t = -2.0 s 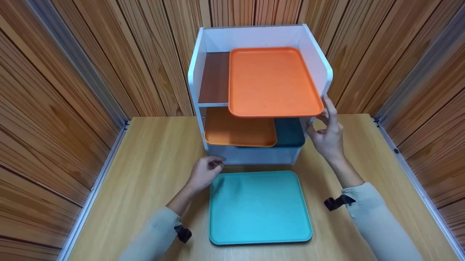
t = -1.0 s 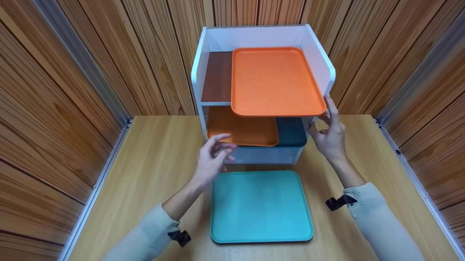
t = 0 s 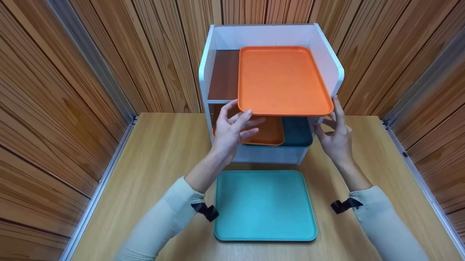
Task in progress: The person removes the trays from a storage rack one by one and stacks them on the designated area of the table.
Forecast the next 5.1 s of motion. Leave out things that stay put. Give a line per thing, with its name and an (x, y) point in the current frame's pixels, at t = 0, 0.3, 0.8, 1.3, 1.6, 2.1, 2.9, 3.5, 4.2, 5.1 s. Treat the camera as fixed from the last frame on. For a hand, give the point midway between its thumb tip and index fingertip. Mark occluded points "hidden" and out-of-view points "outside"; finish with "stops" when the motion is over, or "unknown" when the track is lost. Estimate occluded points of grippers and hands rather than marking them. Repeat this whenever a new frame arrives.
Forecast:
dark orange tray: (281, 78) (281, 78) (279, 80) (269, 86) (266, 85) (262, 85) (258, 89) (256, 102) (252, 117) (234, 137)
left hand: (247, 106) (249, 104) (245, 105) (228, 107) (226, 104) (224, 106) (221, 106) (208, 114) (192, 117) (170, 127)

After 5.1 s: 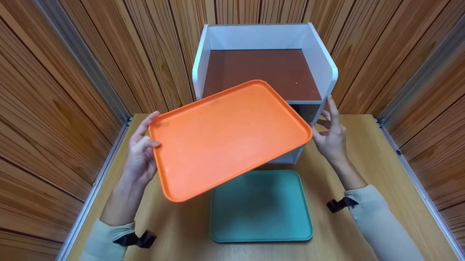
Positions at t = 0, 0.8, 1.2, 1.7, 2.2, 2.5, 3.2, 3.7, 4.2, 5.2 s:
dark orange tray: (229, 138) (222, 183) (221, 187) (221, 196) (224, 202) (228, 205) (242, 205) (251, 203) (257, 203) (258, 203)
left hand: (164, 128) (163, 154) (168, 160) (174, 166) (180, 173) (186, 175) (202, 179) (212, 177) (219, 176) (218, 179)

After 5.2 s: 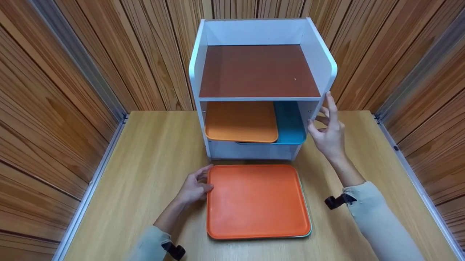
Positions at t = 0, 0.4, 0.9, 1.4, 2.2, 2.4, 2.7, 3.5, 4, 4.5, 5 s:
left hand: (216, 176) (214, 177) (215, 179) (216, 178) (210, 160) (205, 146) (202, 139) (204, 132) (209, 131) (214, 133) (219, 133)

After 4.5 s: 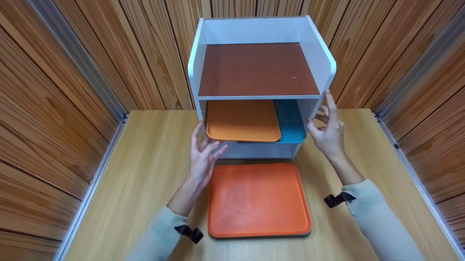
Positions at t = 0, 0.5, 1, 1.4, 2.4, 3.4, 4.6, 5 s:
light orange tray: (243, 117) (244, 119) (243, 120) (242, 121) (241, 126) (244, 142) (245, 166) (245, 175)
left hand: (214, 132) (219, 132) (220, 133) (218, 133) (211, 137) (202, 148) (192, 157) (193, 161)

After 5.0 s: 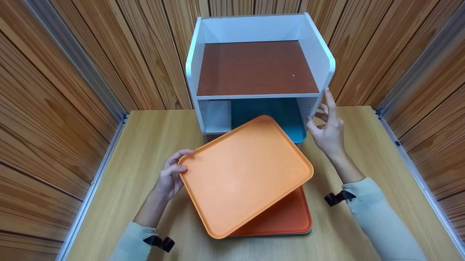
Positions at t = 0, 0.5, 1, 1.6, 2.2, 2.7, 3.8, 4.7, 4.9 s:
light orange tray: (245, 174) (244, 184) (244, 192) (247, 202) (250, 206) (252, 202) (256, 198) stops
left hand: (193, 161) (192, 165) (194, 170) (201, 175) (212, 172) (216, 172) (222, 170) (222, 165) (224, 166)

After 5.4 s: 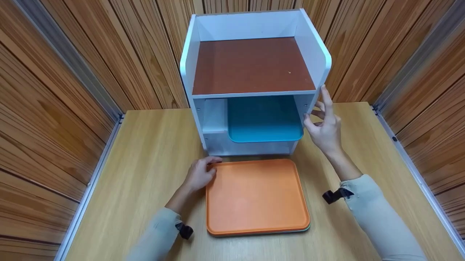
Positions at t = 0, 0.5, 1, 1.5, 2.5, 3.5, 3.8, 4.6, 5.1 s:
blue tray: (264, 115) (264, 115) (264, 115) (264, 115) (263, 116) (253, 123) (250, 124) (246, 128) (245, 130)
left hand: (223, 165) (218, 154) (222, 142) (232, 136) (235, 133) (221, 136) (216, 136) (215, 140) (210, 141)

